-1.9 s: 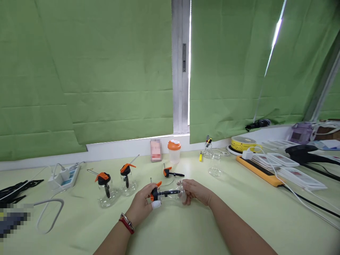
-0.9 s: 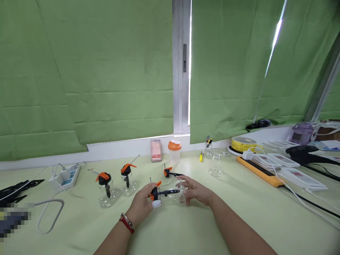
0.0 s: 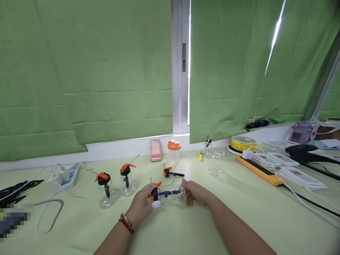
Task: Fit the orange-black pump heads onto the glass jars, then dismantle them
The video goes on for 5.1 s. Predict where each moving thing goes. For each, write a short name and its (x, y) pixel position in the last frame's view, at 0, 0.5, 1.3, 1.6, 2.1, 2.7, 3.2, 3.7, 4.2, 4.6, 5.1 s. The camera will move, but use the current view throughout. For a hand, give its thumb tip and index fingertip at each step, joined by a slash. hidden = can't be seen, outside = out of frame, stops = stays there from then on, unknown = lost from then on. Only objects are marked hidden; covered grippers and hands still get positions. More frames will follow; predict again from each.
right hand: (182, 178)/(181, 195) (184, 193)/(178, 178) (182, 181)/(182, 196) (182, 180)/(180, 192) (183, 197)/(177, 178) (182, 182)/(177, 187) (182, 180)/(177, 189) (183, 193)/(177, 178) (182, 184)/(177, 186) (181, 180)/(178, 190) (183, 193)/(178, 178)

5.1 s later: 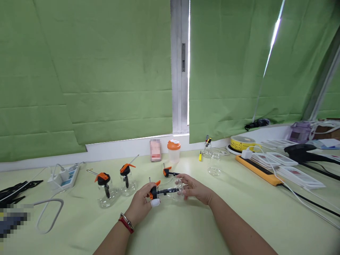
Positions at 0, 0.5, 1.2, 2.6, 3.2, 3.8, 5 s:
orange-black pump head: (155, 191) (155, 192) (156, 193) (155, 192) (155, 193) (155, 192) (159, 179)
clear glass jar: (173, 190) (173, 191) (174, 192) (173, 191) (173, 192) (173, 193) (163, 196)
left hand: (158, 200)/(159, 187) (158, 201)/(160, 187) (158, 202)/(160, 187) (158, 201)/(160, 186) (158, 201)/(160, 190) (157, 201)/(159, 187) (159, 200)/(164, 178)
right hand: (183, 192)/(178, 178) (181, 186)/(177, 183) (182, 178)/(179, 193) (182, 195)/(175, 180) (181, 191)/(175, 182) (180, 192)/(174, 182) (167, 209)/(165, 186)

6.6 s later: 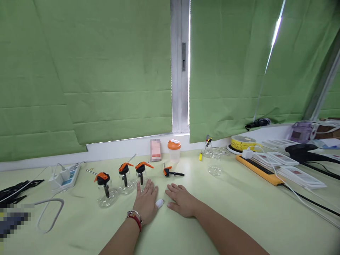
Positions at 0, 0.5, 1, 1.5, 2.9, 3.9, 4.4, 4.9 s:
orange-black pump head: (167, 172) (167, 172) (167, 172) (164, 182) (155, 203) stops
clear glass jar: (215, 166) (215, 166) (215, 166) (215, 166) (215, 165) (197, 175) (183, 183) (183, 187)
left hand: (163, 199)/(159, 187) (159, 196)/(155, 185) (159, 195)/(154, 185) (157, 199)/(152, 180) (163, 219)/(159, 205) (160, 217)/(159, 203) (158, 213)/(159, 201) (157, 212)/(158, 192)
right hand: (168, 205)/(165, 191) (172, 193)/(172, 178) (180, 181)/(177, 175) (182, 188)/(178, 186) (208, 169)/(222, 163) (195, 186)/(198, 173) (185, 198)/(186, 182) (185, 203)/(184, 185)

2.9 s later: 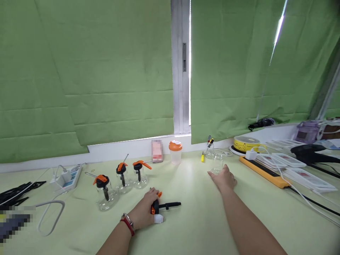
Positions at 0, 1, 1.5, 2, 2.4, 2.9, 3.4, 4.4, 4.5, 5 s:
orange-black pump head: (157, 206) (156, 206) (157, 204) (155, 204) (155, 202) (152, 196) (153, 195) (155, 197) (156, 197) (158, 198)
clear glass jar: (217, 166) (199, 177) (185, 186) (185, 190) (187, 186) (190, 182) (191, 188) (184, 192) (184, 192) (180, 196)
left hand: (164, 223)/(161, 208) (162, 221)/(160, 206) (160, 217)/(160, 204) (158, 216)/(159, 195) (157, 215)/(160, 197) (155, 205)/(156, 191) (156, 205)/(157, 190) (158, 206)/(160, 192) (159, 207)/(160, 192) (162, 209)/(165, 193)
right hand: (210, 170)/(225, 164) (197, 188)/(200, 174) (187, 201)/(187, 185) (187, 206)/(185, 187) (188, 203)/(187, 180) (196, 193)/(195, 174) (198, 191)/(196, 176) (191, 197)/(188, 181) (191, 197)/(188, 181) (187, 201)/(184, 184)

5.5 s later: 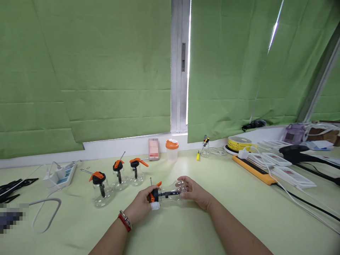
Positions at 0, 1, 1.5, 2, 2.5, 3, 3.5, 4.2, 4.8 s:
left hand: (160, 205)/(162, 190) (154, 182)/(159, 188) (156, 182)/(159, 190) (156, 183)/(160, 189) (157, 184)/(161, 189) (155, 183)/(159, 189) (155, 183)/(159, 189) (155, 183)/(159, 189) (151, 181)/(153, 182)
right hand: (182, 196)/(179, 181) (180, 200)/(179, 180) (179, 205)/(178, 181) (178, 196)/(178, 182) (178, 183)/(176, 185) (180, 193)/(177, 178) (180, 188)/(176, 183) (182, 180)/(175, 186) (180, 196)/(176, 177)

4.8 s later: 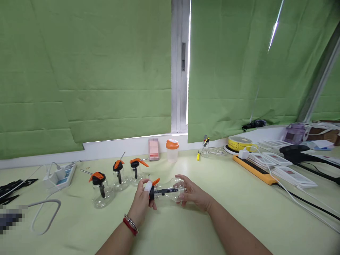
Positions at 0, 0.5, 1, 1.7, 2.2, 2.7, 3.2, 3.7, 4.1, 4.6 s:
left hand: (152, 182)/(153, 182) (151, 180)/(155, 194) (149, 180)/(153, 194) (155, 183)/(158, 185) (166, 197)/(150, 175) (165, 197)/(159, 179) stops
right hand: (180, 196)/(176, 177) (180, 204)/(177, 181) (179, 195)/(176, 186) (182, 179)/(176, 182) (185, 176)/(177, 184) (183, 180)/(178, 179) (182, 184)/(177, 181) (184, 179)/(178, 188) (183, 180)/(177, 185) (181, 194)/(177, 178)

